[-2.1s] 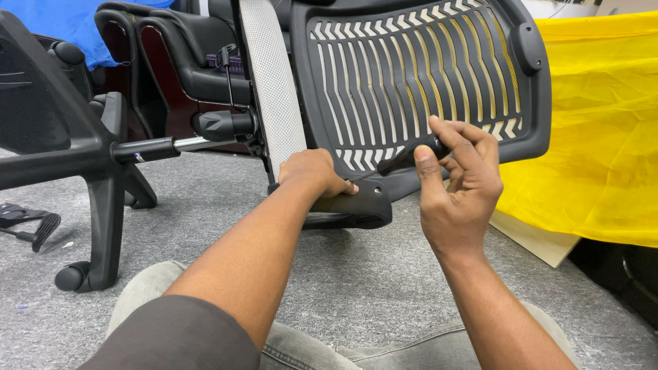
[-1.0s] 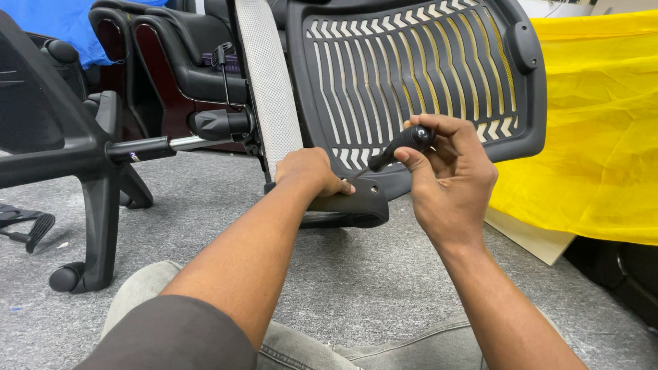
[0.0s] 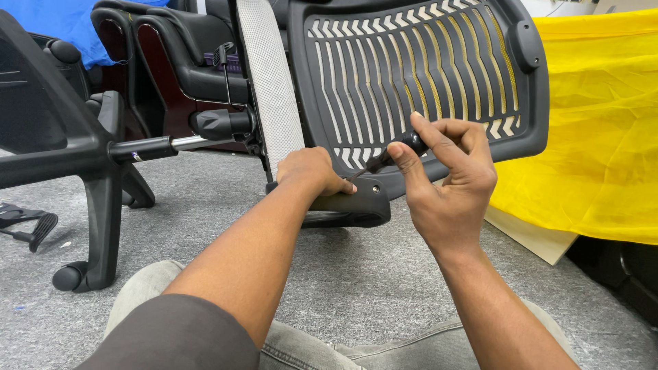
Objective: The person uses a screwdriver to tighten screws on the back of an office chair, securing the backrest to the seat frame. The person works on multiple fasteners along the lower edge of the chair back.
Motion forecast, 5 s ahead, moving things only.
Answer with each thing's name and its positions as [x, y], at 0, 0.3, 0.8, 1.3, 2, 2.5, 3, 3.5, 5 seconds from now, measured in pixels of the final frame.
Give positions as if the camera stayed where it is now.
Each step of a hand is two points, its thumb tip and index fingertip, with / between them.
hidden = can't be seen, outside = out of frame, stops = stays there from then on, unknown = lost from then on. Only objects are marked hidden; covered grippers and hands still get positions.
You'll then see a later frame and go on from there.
right hand: [396, 153]/[414, 115] [406, 153]/[415, 114] [400, 150]/[417, 111] [402, 150]/[412, 112] [407, 156]/[422, 114] [397, 150]/[418, 114] [401, 157]/[412, 116] [411, 156]/[416, 115] [391, 153]/[408, 124]

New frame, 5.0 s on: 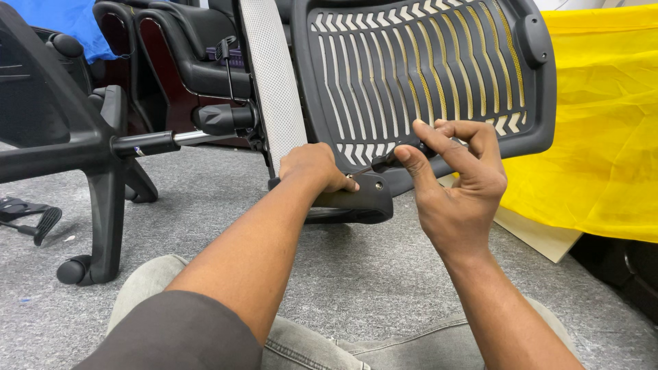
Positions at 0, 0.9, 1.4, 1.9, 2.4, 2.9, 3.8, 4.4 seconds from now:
right hand: [396, 149]/[413, 120] [400, 150]/[412, 114] [404, 155]/[414, 123] [414, 155]/[418, 117] [411, 149]/[416, 110] [419, 154]/[423, 119] [405, 150]/[425, 108] [417, 157]/[425, 122]

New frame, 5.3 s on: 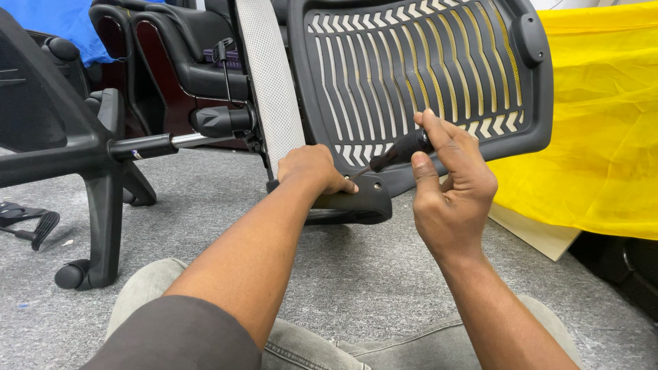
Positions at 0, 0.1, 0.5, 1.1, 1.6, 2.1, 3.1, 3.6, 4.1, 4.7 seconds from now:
right hand: [415, 158]/[425, 116] [397, 153]/[418, 111] [406, 152]/[430, 108] [415, 158]/[423, 116] [417, 154]/[429, 112] [395, 156]/[414, 121] [412, 153]/[418, 120] [411, 153]/[414, 123] [409, 148]/[420, 117] [390, 159]/[414, 110]

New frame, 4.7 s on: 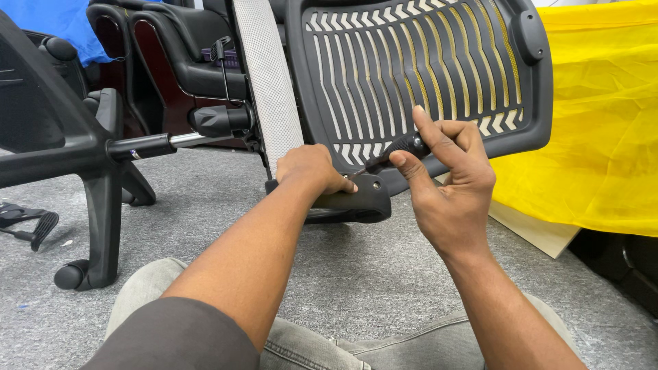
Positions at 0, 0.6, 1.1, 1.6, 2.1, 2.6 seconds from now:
right hand: [390, 157]/[414, 108] [401, 150]/[423, 104] [417, 155]/[433, 105] [413, 156]/[422, 109] [407, 149]/[423, 101] [411, 155]/[429, 108]

